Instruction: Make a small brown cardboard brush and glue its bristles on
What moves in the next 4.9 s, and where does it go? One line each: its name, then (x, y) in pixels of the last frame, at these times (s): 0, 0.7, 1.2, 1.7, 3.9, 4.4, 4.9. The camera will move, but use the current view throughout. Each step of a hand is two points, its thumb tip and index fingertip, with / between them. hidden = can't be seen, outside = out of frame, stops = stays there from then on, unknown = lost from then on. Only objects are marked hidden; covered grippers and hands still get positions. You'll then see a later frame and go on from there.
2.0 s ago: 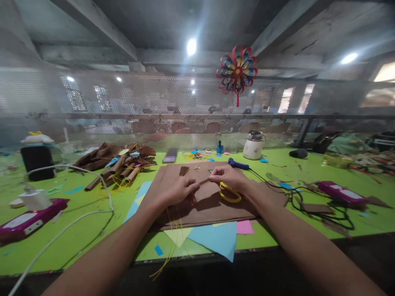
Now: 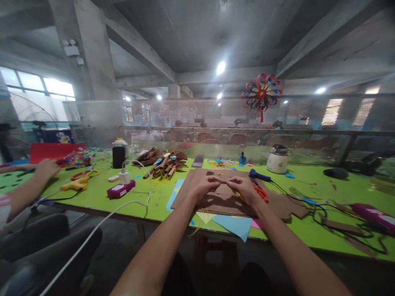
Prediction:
right hand: (228, 183)/(228, 184) (227, 184)/(226, 183) (232, 181)/(226, 176) (226, 182)/(225, 184) (230, 186)/(224, 182) (226, 184)/(228, 188) (225, 187)/(228, 193)

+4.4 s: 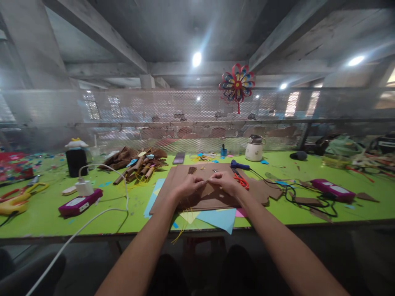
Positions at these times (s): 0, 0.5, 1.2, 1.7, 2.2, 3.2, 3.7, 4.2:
right hand: (208, 181)/(211, 184) (207, 184)/(211, 189) (212, 177)/(214, 179) (214, 172)/(217, 176) (210, 180)/(208, 181) (210, 180)/(207, 177) (209, 181)/(205, 180) (208, 180)/(206, 181)

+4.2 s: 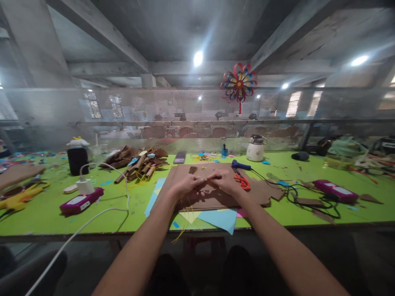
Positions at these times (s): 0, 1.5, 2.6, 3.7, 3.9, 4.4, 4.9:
left hand: (209, 179)/(205, 189) (208, 181)/(208, 188) (209, 182)/(205, 189) (205, 180)/(204, 183) (206, 183)/(207, 185) (202, 172)/(203, 177) (206, 181)/(204, 180)
right hand: (209, 180)/(207, 181) (211, 177)/(212, 178) (213, 175)/(215, 179) (218, 171)/(213, 171) (215, 181)/(208, 178) (210, 182)/(210, 183) (209, 181)/(206, 180)

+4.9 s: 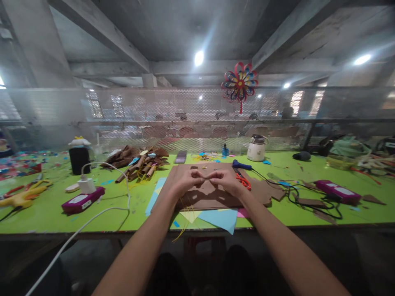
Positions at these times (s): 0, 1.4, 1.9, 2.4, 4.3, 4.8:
left hand: (206, 181)/(204, 180) (209, 185)/(208, 190) stops
right hand: (210, 181)/(207, 179) (210, 187)/(205, 184) (210, 184)/(213, 187) (210, 184)/(212, 186) (213, 174)/(217, 183) (210, 178)/(214, 183)

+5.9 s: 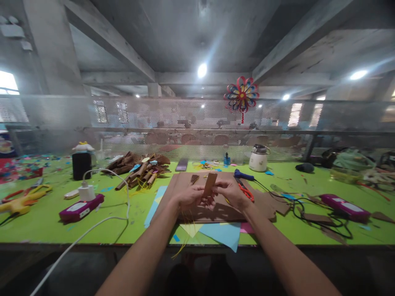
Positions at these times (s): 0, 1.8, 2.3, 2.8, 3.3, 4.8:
small brown cardboard strip: (210, 184) (209, 191) stops

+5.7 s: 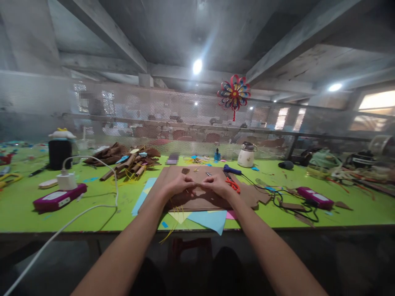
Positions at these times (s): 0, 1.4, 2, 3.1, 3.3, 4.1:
left hand: (200, 184)/(198, 191) (194, 190)/(193, 192) (195, 182)/(193, 185) (194, 182)/(193, 183) stops
right hand: (201, 185)/(202, 190) (201, 187)/(204, 191) (203, 183)/(207, 189) (200, 187)/(198, 188) (200, 187)/(198, 188) (199, 186)/(195, 186)

